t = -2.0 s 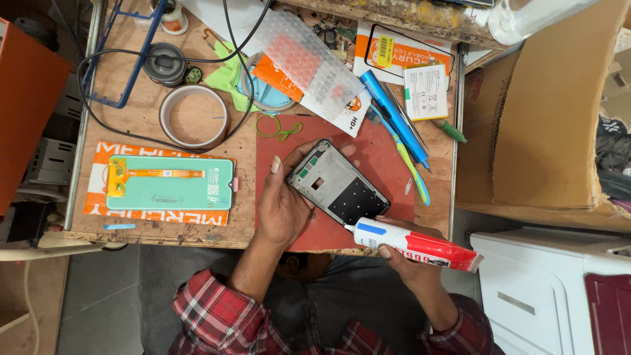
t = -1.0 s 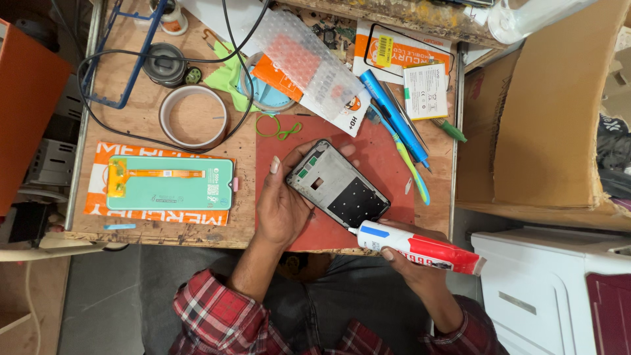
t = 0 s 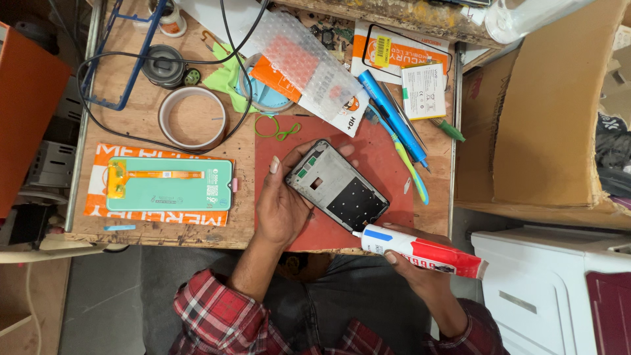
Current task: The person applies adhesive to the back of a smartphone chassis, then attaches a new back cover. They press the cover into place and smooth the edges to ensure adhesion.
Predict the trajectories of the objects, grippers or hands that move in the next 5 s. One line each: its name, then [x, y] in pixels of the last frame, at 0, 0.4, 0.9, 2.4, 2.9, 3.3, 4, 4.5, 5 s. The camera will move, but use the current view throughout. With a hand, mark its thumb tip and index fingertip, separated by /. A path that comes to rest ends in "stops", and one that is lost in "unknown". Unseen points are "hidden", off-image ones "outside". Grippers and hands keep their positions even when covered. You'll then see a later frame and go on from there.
red and white glue tube: [420, 251] [422, 253] [424, 254] [424, 254] [429, 253] [429, 253] [432, 251] stops
right hand: [382, 250]/[388, 229] [388, 253]/[392, 230] [390, 254]/[393, 231] [390, 254]/[395, 230] [395, 253]/[398, 232] [395, 253]/[399, 231] [398, 251]/[402, 229] stops

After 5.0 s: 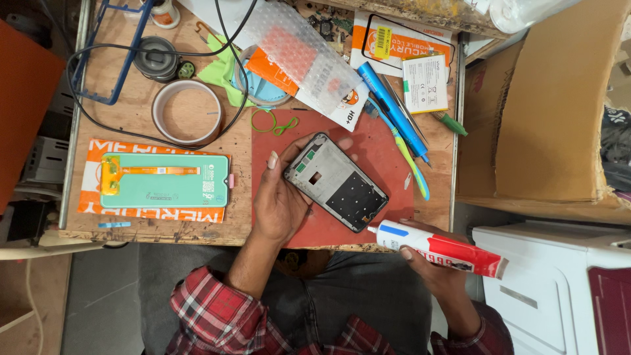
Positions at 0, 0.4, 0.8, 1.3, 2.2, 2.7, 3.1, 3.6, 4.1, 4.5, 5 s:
smartphone chassis: [336, 182] [336, 182] [336, 182] [336, 182] [336, 182] [336, 182] [335, 182] [330, 189] [114, 209] [39, 210] [6, 199]
red and white glue tube: [437, 248] [437, 248] [437, 248] [438, 248] [442, 246] [447, 245] [470, 230] [485, 202] [317, 166] [299, 194] [301, 195]
right hand: [402, 248]/[406, 226] [402, 248]/[406, 226] [402, 247]/[407, 226] [402, 247]/[409, 224] [407, 244]/[413, 222] [413, 242]/[421, 219] [468, 237]/[439, 218] [475, 207]/[454, 189] [341, 196]/[343, 156] [332, 206]/[321, 182] [424, 201]/[436, 193]

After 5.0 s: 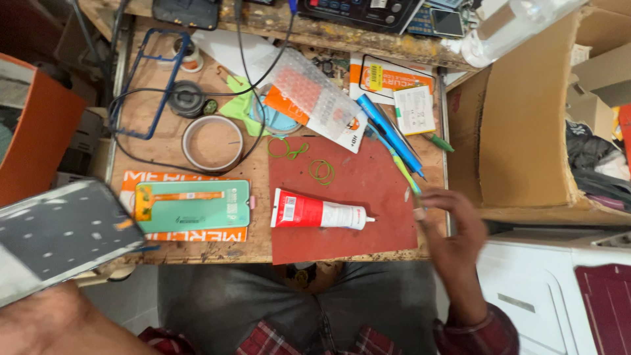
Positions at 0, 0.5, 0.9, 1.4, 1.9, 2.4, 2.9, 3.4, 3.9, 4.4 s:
smartphone chassis: [39, 245] [129, 225] [329, 243] [400, 289] [380, 287] [374, 289] [360, 301] [322, 262] [315, 246] [309, 237]
orange and white bubble-wrap package: [315, 101] [315, 101] [315, 101] [315, 101] [315, 101] [342, 65] [313, 92] stops
green and blue toothbrush: [399, 165] [399, 165] [399, 165] [399, 165] [399, 165] [399, 165] [399, 165] [417, 161] [407, 171] [407, 171]
left hand: outside [8, 273]/[68, 200] [233, 238]/[302, 196] [349, 240]/[395, 240] [366, 262]/[402, 259] [356, 270]/[395, 263] [352, 302]/[388, 280] [259, 255]/[330, 225] [255, 238]/[322, 209] [248, 224]/[312, 203]
right hand: [417, 210]/[426, 202] [459, 219]/[449, 240] [372, 270]/[389, 200] [417, 283]/[415, 219] [356, 146]/[371, 88] [386, 78]/[380, 55] [413, 126]/[414, 96] [415, 181]/[422, 163] [393, 128]/[382, 108] [407, 188]/[401, 174]

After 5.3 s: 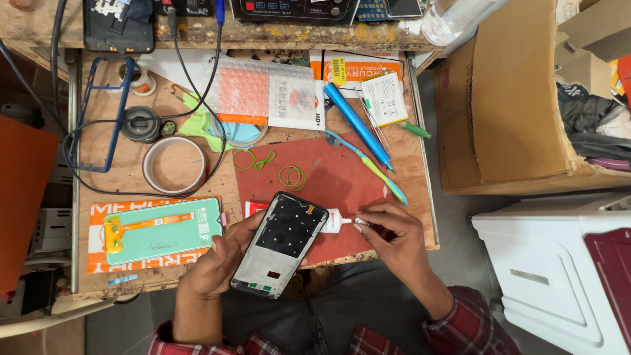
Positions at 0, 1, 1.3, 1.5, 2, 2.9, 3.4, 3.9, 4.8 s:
smartphone chassis: [279, 247] [279, 247] [280, 247] [279, 247] [279, 247] [280, 250] [282, 249] [298, 264] [256, 283]
red and white glue tube: [294, 217] [294, 217] [294, 217] [294, 217] [294, 217] [293, 220] [299, 183] [260, 155] [279, 158]
small white glue cap: [360, 221] [352, 224] [351, 224] [351, 225] [350, 226] [348, 225] [352, 188] [345, 177] [330, 154]
left hand: [213, 239]/[275, 212] [215, 236]/[279, 212] [217, 236]/[281, 214] [218, 234]/[282, 213] [218, 232]/[282, 214] [219, 233]/[285, 213] [220, 233]/[287, 213] [246, 240]/[299, 225] [191, 318]/[292, 240]
right hand: [360, 226]/[358, 213] [357, 228]/[356, 215] [346, 229]/[347, 211] [356, 227]/[355, 218] [352, 229]/[350, 220] [346, 229]/[346, 219] [363, 191]/[356, 185] [294, 184]/[279, 156] [202, 237]/[199, 202]

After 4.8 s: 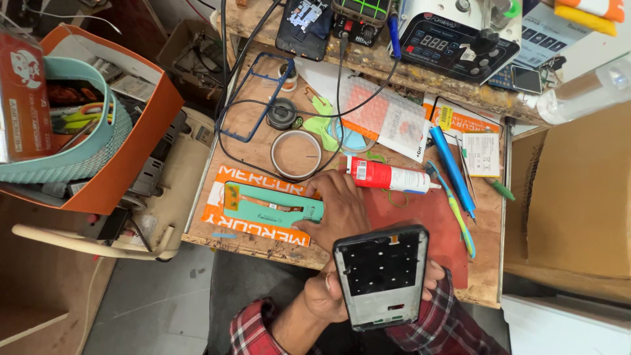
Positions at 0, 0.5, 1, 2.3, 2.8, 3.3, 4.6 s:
smartphone chassis: [382, 278] [351, 267] [366, 251] [373, 259] [379, 257] [433, 328] [423, 320]
green-backed replacement phone panel: [274, 206] [458, 190] [417, 346] [575, 321] [482, 302] [606, 343] [489, 344]
left hand: [327, 287]/[412, 253] [308, 292]/[378, 201] [335, 271]/[369, 192] [349, 291]/[364, 196] [363, 287]/[369, 197] [412, 322]/[416, 294] [391, 299]/[399, 259]
right hand: [299, 226]/[313, 195] [479, 195]/[521, 165] [400, 352]/[399, 333] outside/[580, 282] outside/[501, 297] [514, 307]/[530, 254] outside/[532, 327]

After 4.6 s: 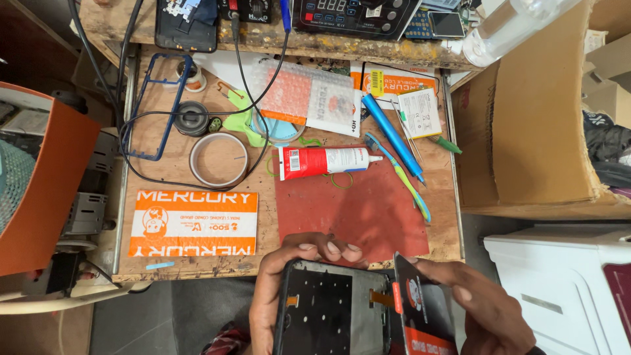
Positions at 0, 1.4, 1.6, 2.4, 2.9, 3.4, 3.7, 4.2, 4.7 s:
smartphone chassis: [340, 314] [322, 236] [321, 235] [316, 235] [319, 238] stops
green-backed replacement phone panel: [426, 311] [339, 230] [341, 230] [328, 235] [328, 237] stops
left hand: [301, 302]/[314, 252] [325, 257]/[314, 189] [324, 254]/[312, 187] [321, 260]/[312, 190] [317, 265]/[316, 195] stops
right hand: [440, 340]/[457, 287] [344, 278]/[348, 218] [342, 273]/[346, 214] [327, 281]/[330, 222] [324, 287]/[327, 228] [322, 292]/[323, 232] stops

